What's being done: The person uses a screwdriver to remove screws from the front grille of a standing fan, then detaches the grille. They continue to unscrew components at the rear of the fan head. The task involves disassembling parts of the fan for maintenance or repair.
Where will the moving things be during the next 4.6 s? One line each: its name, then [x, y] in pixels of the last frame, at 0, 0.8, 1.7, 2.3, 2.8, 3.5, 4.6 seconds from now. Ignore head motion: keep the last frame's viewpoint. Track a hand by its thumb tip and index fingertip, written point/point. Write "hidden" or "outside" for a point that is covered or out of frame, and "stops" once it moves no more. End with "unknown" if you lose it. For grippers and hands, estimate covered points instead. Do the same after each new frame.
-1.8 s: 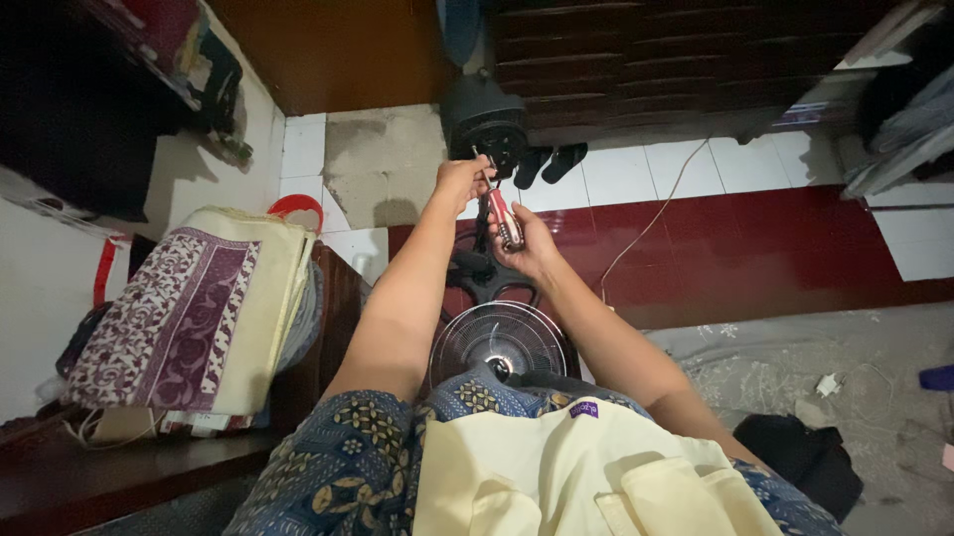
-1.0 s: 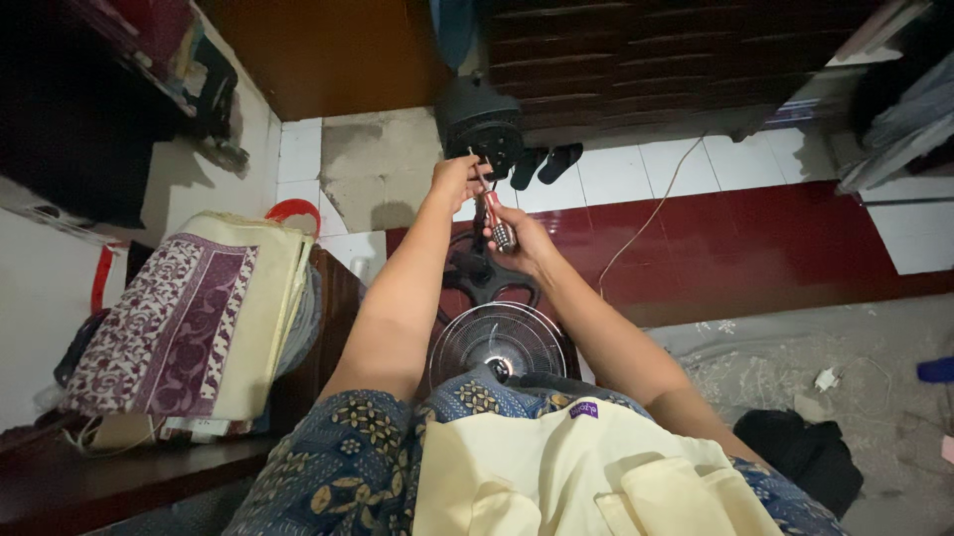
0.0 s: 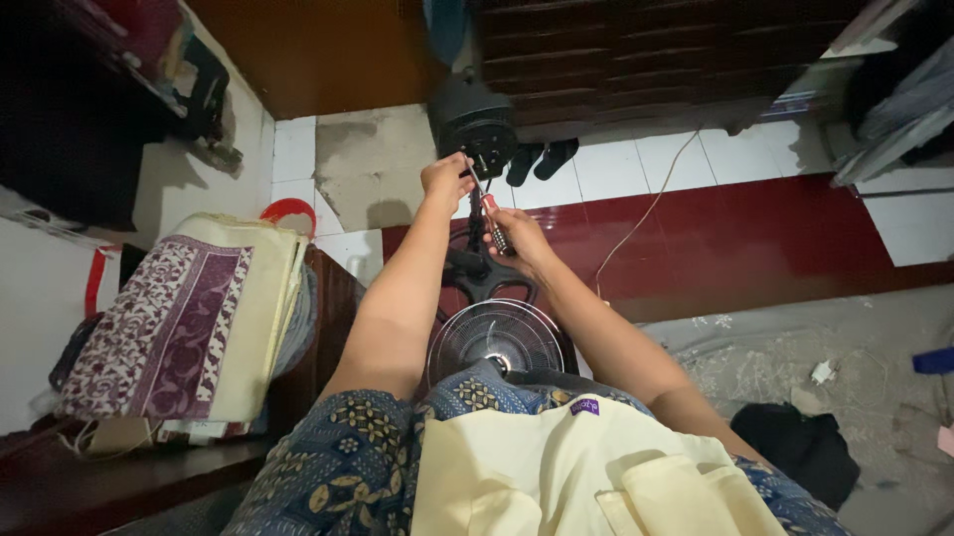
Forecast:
right hand: [493, 210]/[492, 219] [496, 202]/[486, 208] [508, 205]/[486, 216] [503, 204]/[482, 215] [500, 206]/[485, 210] [489, 212]/[496, 201] [495, 218]/[504, 204]

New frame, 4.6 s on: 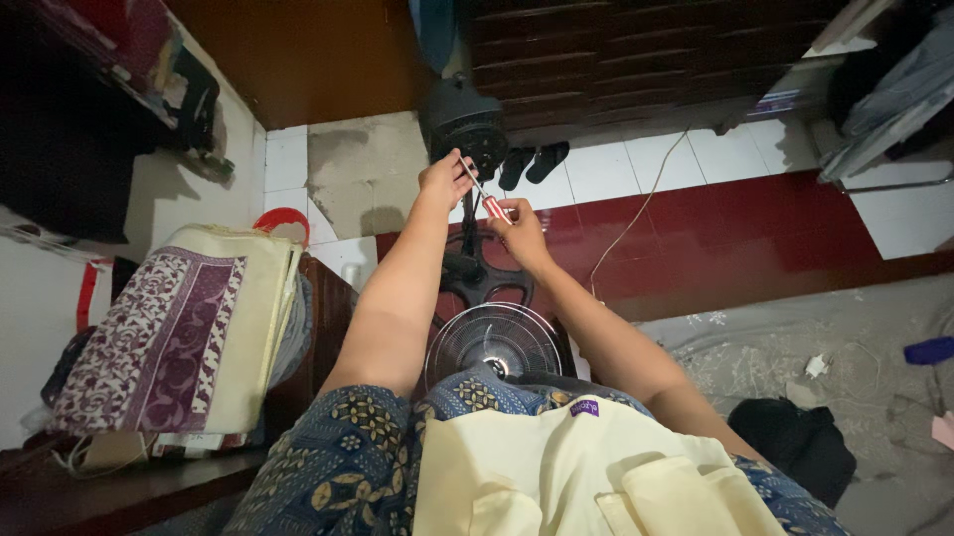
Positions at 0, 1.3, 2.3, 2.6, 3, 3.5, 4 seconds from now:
screwdriver with red, white and black handle: [490, 204] [511, 196] [482, 222] stops
left hand: [457, 150]/[461, 155] [449, 167]/[456, 173] [447, 191]/[449, 186] [441, 189]/[446, 185] [447, 186]/[447, 196] [453, 177]/[451, 192] [454, 176]/[453, 195]
right hand: [490, 220]/[499, 206] [514, 206]/[514, 201] [491, 230]/[485, 236] [489, 227]/[483, 233] [493, 230]/[485, 232] stops

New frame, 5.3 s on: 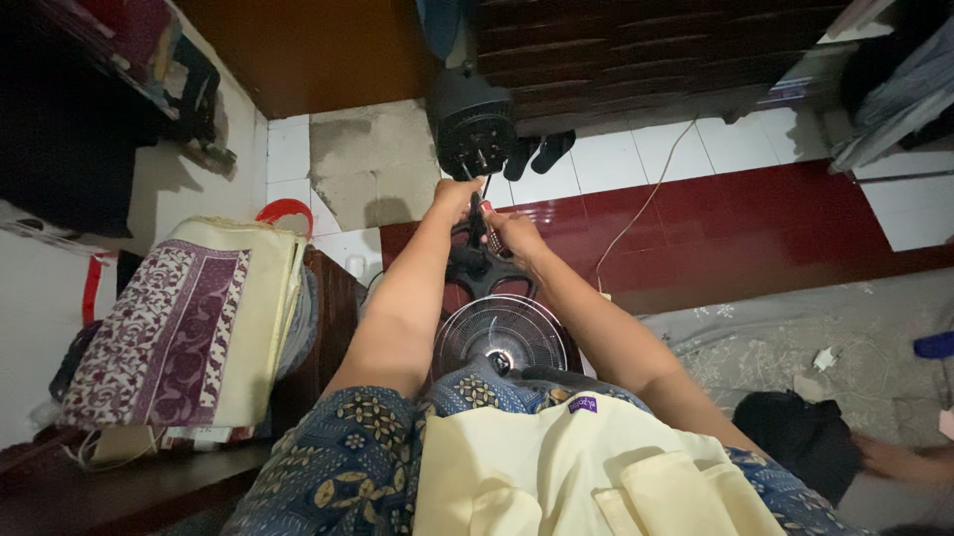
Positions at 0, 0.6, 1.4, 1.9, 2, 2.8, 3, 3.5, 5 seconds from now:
right hand: [485, 211]/[480, 225] [485, 216]/[483, 228] [504, 209]/[484, 221] [506, 210]/[488, 218] [497, 213]/[475, 224] stops

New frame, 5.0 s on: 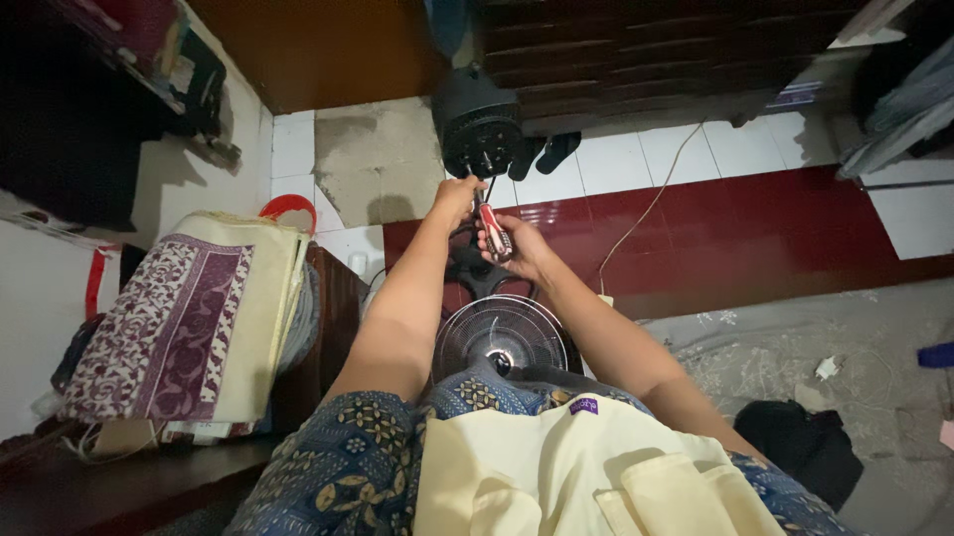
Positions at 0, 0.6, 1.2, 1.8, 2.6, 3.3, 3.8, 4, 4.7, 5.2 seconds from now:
left hand: [475, 178]/[485, 187] [476, 178]/[483, 185] [465, 167]/[456, 183] [466, 171]/[456, 185] [482, 177]/[478, 187] [477, 177]/[485, 186] [480, 180]/[480, 193] [482, 177]/[480, 188] [481, 182]/[478, 189] [473, 164]/[473, 180]
right hand: [500, 215]/[482, 225] [495, 209]/[487, 221] [493, 217]/[486, 229] [491, 215]/[486, 227] [492, 218]/[486, 224] [501, 216]/[487, 225] [501, 216]/[488, 224] [490, 219]/[487, 230] [492, 220]/[490, 234] [500, 227]/[500, 234]

